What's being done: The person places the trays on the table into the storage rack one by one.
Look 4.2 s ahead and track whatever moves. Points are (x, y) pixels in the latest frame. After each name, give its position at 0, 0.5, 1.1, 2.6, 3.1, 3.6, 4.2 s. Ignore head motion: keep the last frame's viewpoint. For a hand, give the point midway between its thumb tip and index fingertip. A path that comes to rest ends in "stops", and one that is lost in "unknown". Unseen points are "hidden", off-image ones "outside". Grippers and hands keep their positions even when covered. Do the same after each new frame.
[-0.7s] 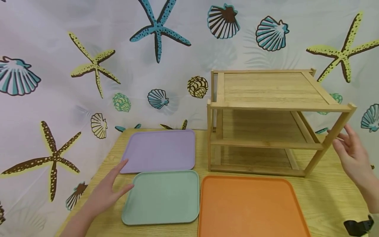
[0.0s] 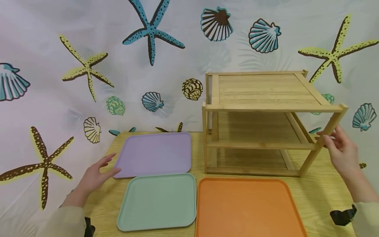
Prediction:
purple tray: (155, 155) (154, 154) (154, 154) (151, 154) (142, 151) (136, 147) (130, 126)
left hand: (116, 157) (121, 163) (118, 162) (110, 157) (103, 157) (92, 161) (79, 146)

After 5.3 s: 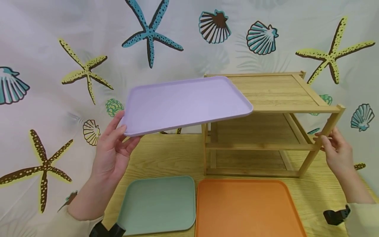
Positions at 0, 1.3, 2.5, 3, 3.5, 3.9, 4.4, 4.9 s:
purple tray: (185, 104) (240, 92) (250, 89) (260, 89) (262, 87) stops
left hand: (122, 117) (181, 100) (195, 107) (205, 108) (209, 107) (208, 106) (181, 140) (144, 174)

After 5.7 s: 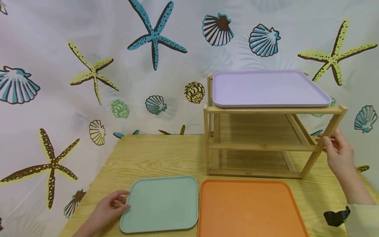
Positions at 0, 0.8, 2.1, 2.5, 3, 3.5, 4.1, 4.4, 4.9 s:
mint green tray: (161, 203) (157, 205) (185, 198) (215, 191) (250, 173) (258, 155) (261, 144) (261, 144) (261, 134)
left hand: (126, 191) (124, 190) (140, 186) (163, 181) (193, 165) (206, 150) (213, 147) (216, 152) (219, 147)

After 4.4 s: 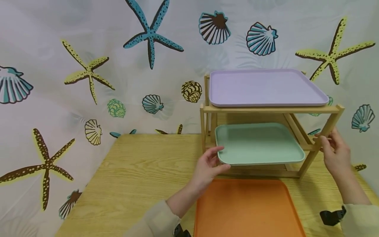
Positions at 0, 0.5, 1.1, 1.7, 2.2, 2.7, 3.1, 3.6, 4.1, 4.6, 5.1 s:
mint green tray: (258, 144) (259, 134) (255, 126) stops
orange tray: (247, 213) (247, 213) (247, 213) (247, 213) (247, 213) (247, 213) (245, 214) (244, 210) (245, 209) (241, 210) (248, 205)
left hand: (213, 152) (216, 147) (215, 135) (202, 165) (179, 187) (186, 196) (190, 198) (189, 195) (190, 195) (186, 196) (190, 189)

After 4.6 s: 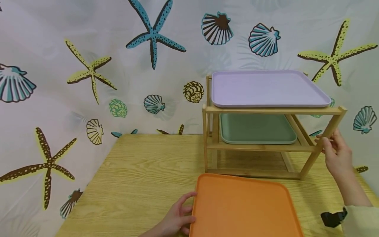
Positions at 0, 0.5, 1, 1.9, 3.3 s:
orange tray: (243, 211) (251, 205) (259, 190) (254, 172) (253, 161)
left hand: (187, 197) (192, 189) (202, 179) (206, 172) (210, 168)

